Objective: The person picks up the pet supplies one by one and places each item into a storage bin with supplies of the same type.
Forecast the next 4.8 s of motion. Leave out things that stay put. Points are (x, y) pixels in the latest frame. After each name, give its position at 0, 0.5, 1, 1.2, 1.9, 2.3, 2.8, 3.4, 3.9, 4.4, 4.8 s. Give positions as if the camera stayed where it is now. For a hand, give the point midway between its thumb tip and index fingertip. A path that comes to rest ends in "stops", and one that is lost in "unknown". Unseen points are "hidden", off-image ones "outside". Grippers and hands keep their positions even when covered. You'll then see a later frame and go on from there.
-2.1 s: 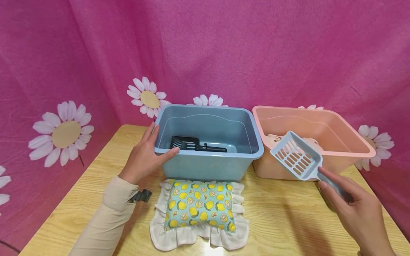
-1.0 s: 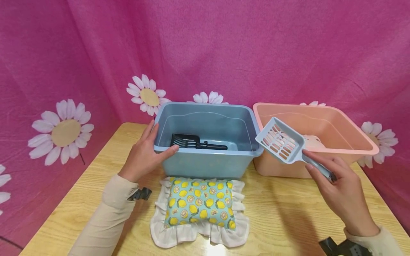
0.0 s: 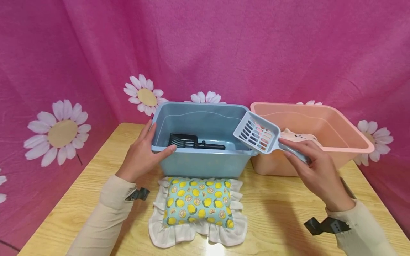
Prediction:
light blue litter scoop: (265, 137) (255, 134) (244, 132) (241, 132) (231, 129) (227, 127) (219, 124) (215, 122) (209, 123) (202, 130) (203, 130)
right hand: (282, 147) (272, 143) (261, 140) (258, 139) (249, 136) (245, 133) (237, 130) (233, 127) (227, 127) (221, 131) (222, 132)

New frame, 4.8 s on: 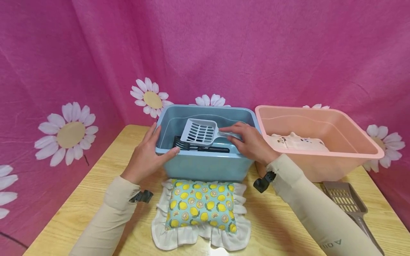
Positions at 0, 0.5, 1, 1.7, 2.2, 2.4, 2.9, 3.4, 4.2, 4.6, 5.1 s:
light blue litter scoop: (207, 132) (206, 135) (204, 135) (205, 144) hidden hidden hidden hidden hidden hidden hidden
right hand: (226, 135) (226, 136) (225, 137) (223, 141) (222, 144) (222, 144) (221, 144) (222, 143) (231, 139) (242, 140) (258, 143)

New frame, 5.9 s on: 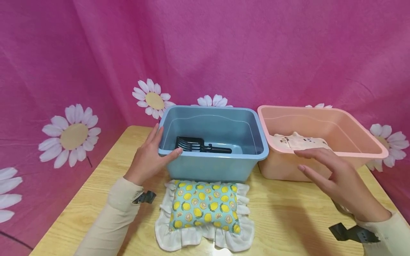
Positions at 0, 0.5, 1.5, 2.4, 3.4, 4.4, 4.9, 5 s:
brown litter scoop: (343, 208) (343, 208) (343, 208) (343, 208) (343, 208) (343, 208) (353, 202) (353, 203)
right hand: (296, 160) (311, 171) (333, 183) (355, 191) (361, 199) (364, 206) (365, 209) (365, 210)

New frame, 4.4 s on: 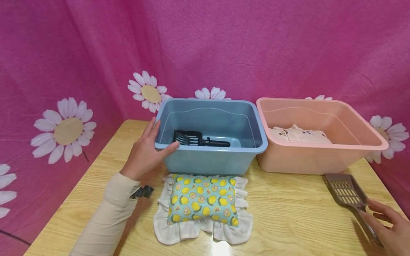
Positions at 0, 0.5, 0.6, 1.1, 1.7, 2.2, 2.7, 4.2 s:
brown litter scoop: (351, 198) (352, 198) (352, 198) (352, 198) (353, 199) (354, 201) (351, 199) (341, 192)

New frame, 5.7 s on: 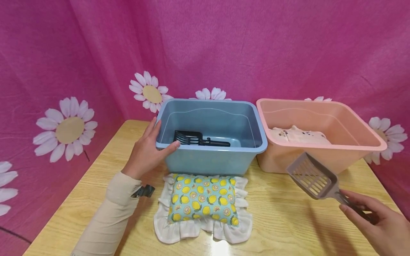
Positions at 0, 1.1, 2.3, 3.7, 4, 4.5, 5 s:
brown litter scoop: (322, 183) (304, 173) (281, 152) (250, 134) (243, 130) (229, 126) (221, 125)
right hand: (340, 193) (321, 182) (300, 158) (269, 140) (261, 135) (248, 130) (239, 128)

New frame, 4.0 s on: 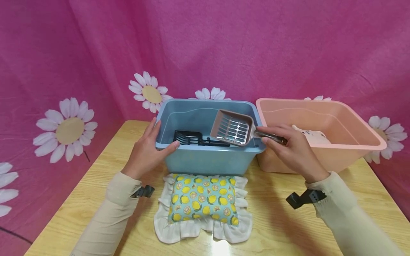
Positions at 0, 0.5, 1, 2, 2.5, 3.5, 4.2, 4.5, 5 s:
brown litter scoop: (242, 130) (229, 126) (220, 125) (208, 126) (203, 127) (203, 136) (206, 140) (209, 142) (201, 143)
right hand: (260, 135) (247, 130) (238, 128) (227, 128) (223, 128) (222, 134) stops

